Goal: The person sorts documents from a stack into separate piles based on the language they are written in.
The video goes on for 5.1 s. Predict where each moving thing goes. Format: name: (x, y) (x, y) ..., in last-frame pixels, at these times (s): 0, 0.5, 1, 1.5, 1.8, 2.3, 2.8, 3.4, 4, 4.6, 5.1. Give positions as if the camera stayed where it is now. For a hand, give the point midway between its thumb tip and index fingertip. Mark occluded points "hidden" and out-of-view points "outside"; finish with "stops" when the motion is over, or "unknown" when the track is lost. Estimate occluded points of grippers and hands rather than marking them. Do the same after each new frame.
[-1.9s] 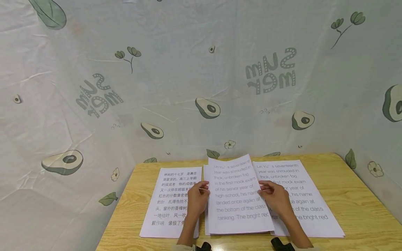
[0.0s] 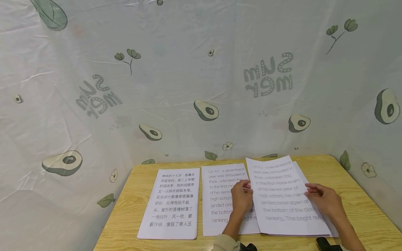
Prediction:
left hand: (255, 185) (262, 185) (265, 187) (259, 185) (247, 185) (227, 184) (212, 186) (208, 189) stops
right hand: (311, 188) (317, 187) (319, 190) (310, 188) (292, 187) (269, 187) (257, 188) (257, 191) (255, 192) stops

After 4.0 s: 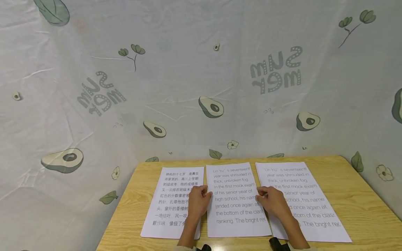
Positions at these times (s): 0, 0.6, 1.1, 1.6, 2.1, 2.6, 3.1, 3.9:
white sheet with English text: (236, 198) (235, 198) (234, 197) (240, 196) (255, 196) (273, 197) (286, 197) (300, 199)
left hand: (214, 191) (213, 190) (213, 189) (216, 187) (230, 185) (247, 186) (258, 185) (272, 187)
right hand: (261, 193) (260, 191) (260, 190) (266, 189) (282, 189) (300, 190) (315, 190) (331, 192)

